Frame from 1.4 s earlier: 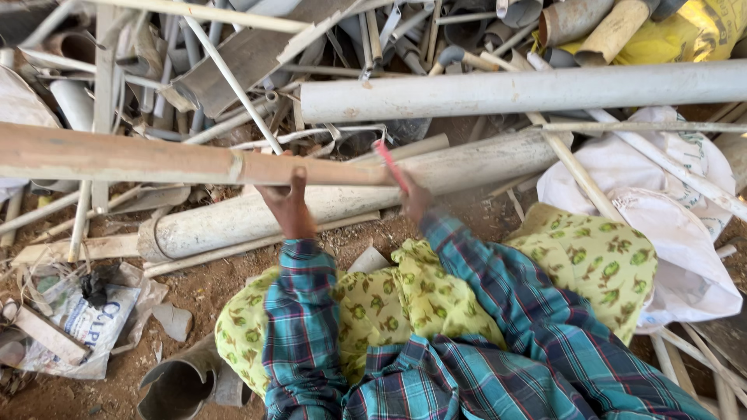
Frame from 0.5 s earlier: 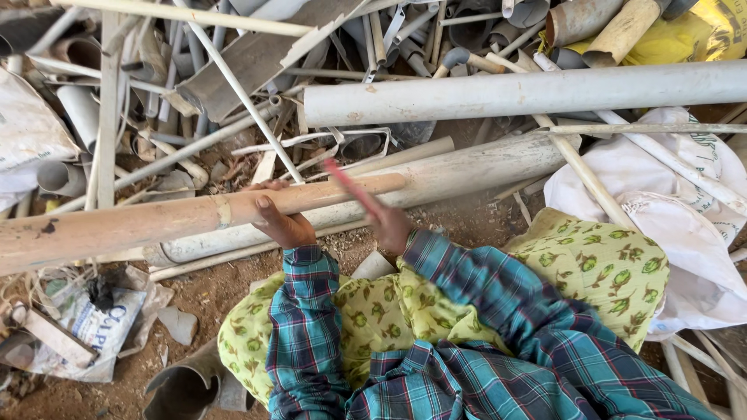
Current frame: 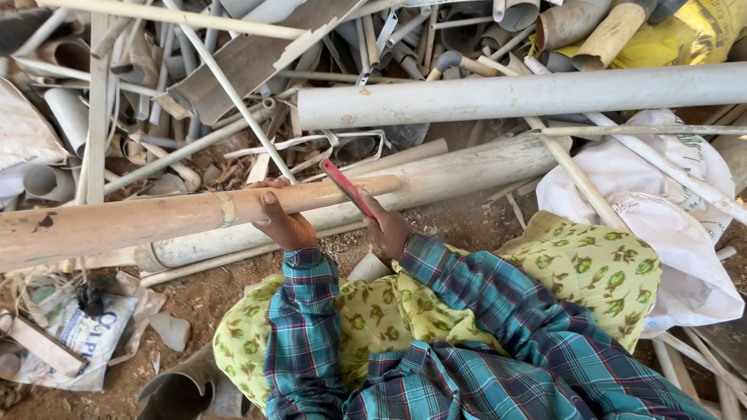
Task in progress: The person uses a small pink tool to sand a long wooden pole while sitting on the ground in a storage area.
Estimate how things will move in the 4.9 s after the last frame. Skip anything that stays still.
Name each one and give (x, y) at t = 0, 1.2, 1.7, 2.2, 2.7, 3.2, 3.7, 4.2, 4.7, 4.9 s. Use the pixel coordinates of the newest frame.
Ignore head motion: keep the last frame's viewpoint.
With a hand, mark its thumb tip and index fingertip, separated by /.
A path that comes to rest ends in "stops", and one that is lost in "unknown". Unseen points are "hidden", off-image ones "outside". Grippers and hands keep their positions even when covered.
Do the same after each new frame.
long tan pole: (169, 217) (174, 213) (187, 217) (199, 218) (177, 230) (177, 228) (178, 229) (182, 224) (186, 220) (189, 224)
small pink hand tool: (348, 188) (395, 176) (380, 174) (375, 177) (372, 186) (361, 189) (361, 189) (348, 193) (342, 208) (402, 196)
left hand: (270, 196)/(260, 188) (280, 194)/(264, 182) (297, 209)/(281, 184) (308, 213)/(295, 187) (260, 190)/(264, 191) (260, 193)/(269, 193) (253, 195)/(265, 195) (270, 195)/(260, 190) (291, 195)/(284, 190) (289, 196)/(284, 190)
right hand: (372, 211)/(370, 182) (394, 200)/(394, 176) (389, 196)/(388, 174) (383, 200)/(377, 171) (388, 203)/(382, 176) (380, 205)/(378, 182) (377, 209)/(374, 180) (370, 218)/(368, 193) (375, 227)/(368, 203) (407, 209)/(406, 183)

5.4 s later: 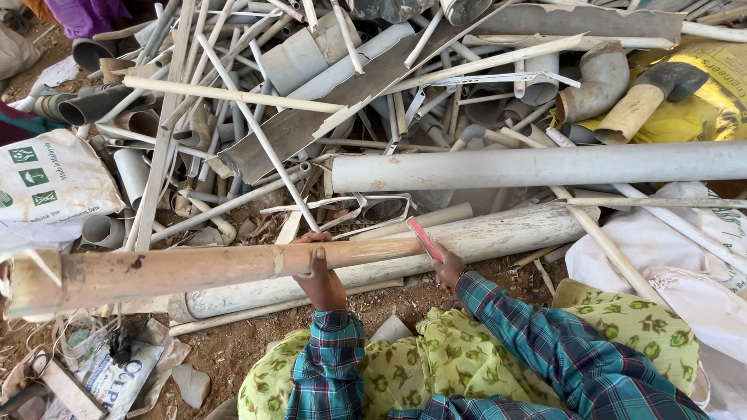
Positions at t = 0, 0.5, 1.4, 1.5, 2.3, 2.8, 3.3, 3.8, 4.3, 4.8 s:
long tan pole: (216, 267) (228, 296) (245, 293) (245, 302) (244, 290) (247, 298) (237, 279) (224, 271) (220, 273) (220, 266)
small pink hand tool: (426, 240) (410, 227) (425, 225) (395, 231) (416, 220) (402, 226) (378, 232) (390, 223) (406, 218) (420, 217)
left hand: (322, 247)/(309, 239) (334, 273)/(324, 247) (350, 284)/(341, 250) (351, 278)/(341, 249) (347, 270)/(337, 244) (353, 285)/(344, 252) (347, 255)/(332, 234) (323, 242)/(309, 231) (320, 241)/(307, 231) (318, 234)/(306, 225)
right hand: (429, 267)/(430, 243) (416, 251)/(418, 226) (428, 246)/(427, 225) (414, 251)/(410, 229) (419, 244)/(421, 222) (422, 242)/(408, 218) (406, 251)/(404, 221) (407, 250)/(408, 225) (413, 250)/(416, 224) (419, 244)/(416, 217)

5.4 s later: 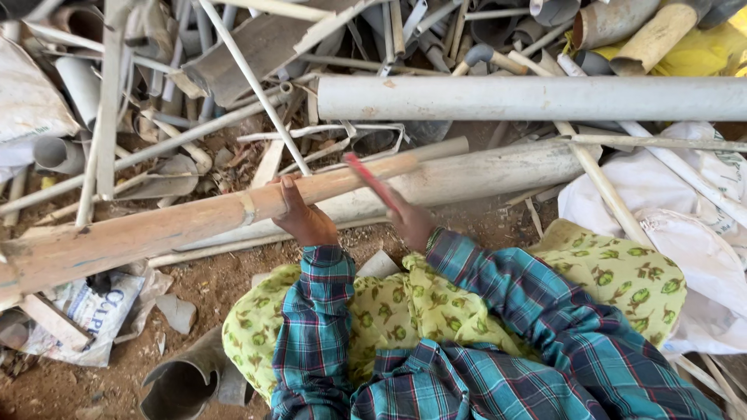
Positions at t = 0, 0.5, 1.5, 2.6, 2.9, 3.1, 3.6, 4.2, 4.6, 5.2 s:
long tan pole: (193, 222) (189, 218) (196, 214) (211, 214) (216, 215) (213, 211) (196, 215) (203, 228) stops
small pink hand tool: (372, 183) (371, 179) (415, 166) (381, 173) (410, 164) (393, 159) (417, 172) (376, 188) (405, 175) (360, 193)
left hand: (285, 180)/(284, 178) (288, 177)/(287, 176) (287, 176)/(282, 173) (321, 201)/(308, 175) (321, 204)/(310, 176) (322, 201)/(310, 171) (253, 217)/(256, 181) (254, 229)/(269, 191) (263, 217)/(273, 186) (279, 204)/(278, 184)
right hand: (399, 202)/(398, 173) (402, 202)/(400, 171) (416, 198)/(418, 173) (408, 197)/(407, 168) (412, 188)/(416, 161) (414, 191)/(413, 166) (419, 199)/(408, 173) (392, 209)/(388, 183) (411, 201)/(412, 174) (384, 216)/(381, 184)

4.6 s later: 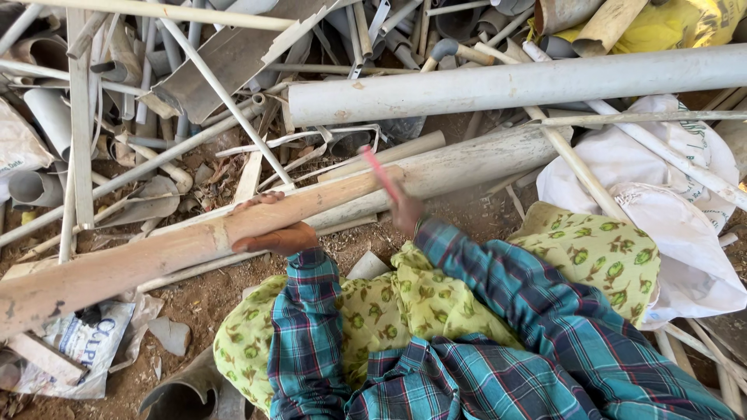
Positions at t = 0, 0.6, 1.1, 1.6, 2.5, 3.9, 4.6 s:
long tan pole: (175, 251) (171, 254) (172, 241) (179, 240) (170, 238) stops
small pink hand tool: (381, 174) (335, 197) (342, 188) (373, 167) (379, 169) (382, 170) (360, 181)
left hand: (236, 233)/(244, 200) (251, 218)/(249, 198) (268, 204)/(250, 190) (274, 200)/(246, 186) (265, 195)/(240, 182) (265, 197)/(243, 183) (250, 197)/(239, 190)
right hand: (389, 200)/(388, 173) (362, 218)/(355, 187) (375, 216)/(365, 185) (382, 201)/(382, 174) (387, 188)/(384, 163) (390, 196)/(389, 171) (381, 198)/(380, 171)

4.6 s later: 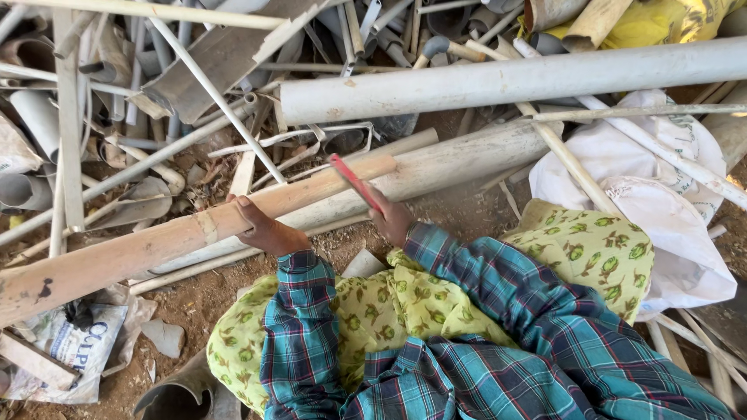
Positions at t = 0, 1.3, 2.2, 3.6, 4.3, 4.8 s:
long tan pole: (163, 241) (183, 225) (194, 227) (177, 234) (175, 228) (181, 230)
small pink hand tool: (355, 182) (365, 165) (387, 166) (389, 157) (337, 180) (319, 188)
left hand: (243, 199)/(233, 193) (289, 197)/(253, 157) (297, 202)/(262, 162) (265, 194)/(243, 185) (271, 191)/(244, 175) (283, 192)/(251, 182)
right hand: (377, 199)/(376, 172) (378, 197)/(379, 167) (393, 194)/(396, 165) (395, 192)/(397, 162) (366, 207)/(364, 178) (360, 217)/(348, 185)

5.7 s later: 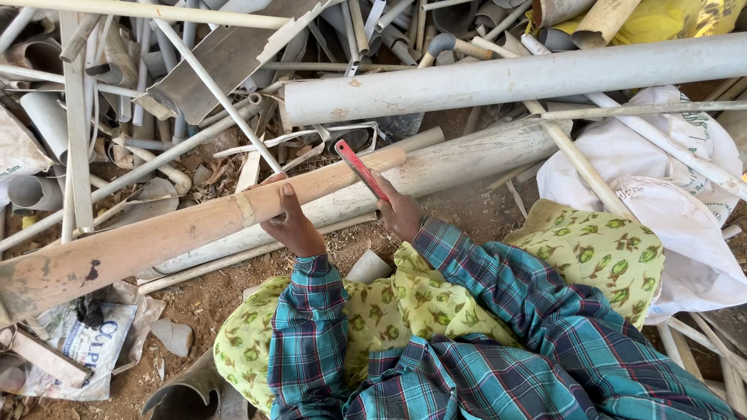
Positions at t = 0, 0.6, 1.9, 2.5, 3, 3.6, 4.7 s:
long tan pole: (187, 228) (188, 226) (186, 234) (190, 237) (190, 238) (180, 232) (174, 238)
small pink hand tool: (362, 170) (337, 192) (385, 157) (378, 163) (377, 163) (358, 166) (365, 165)
left hand: (285, 187)/(278, 181) (295, 193)/(275, 181) (278, 216)/(270, 190) (276, 215)/(267, 190) (279, 217)/(270, 190) (253, 198)/(253, 194) (221, 205)/(234, 201)
right hand: (372, 207)/(370, 175) (364, 221)/(358, 185) (392, 187)/(394, 164) (386, 187)/(388, 158) (387, 183)/(381, 160) (387, 191)/(386, 166) (382, 186)/(382, 159)

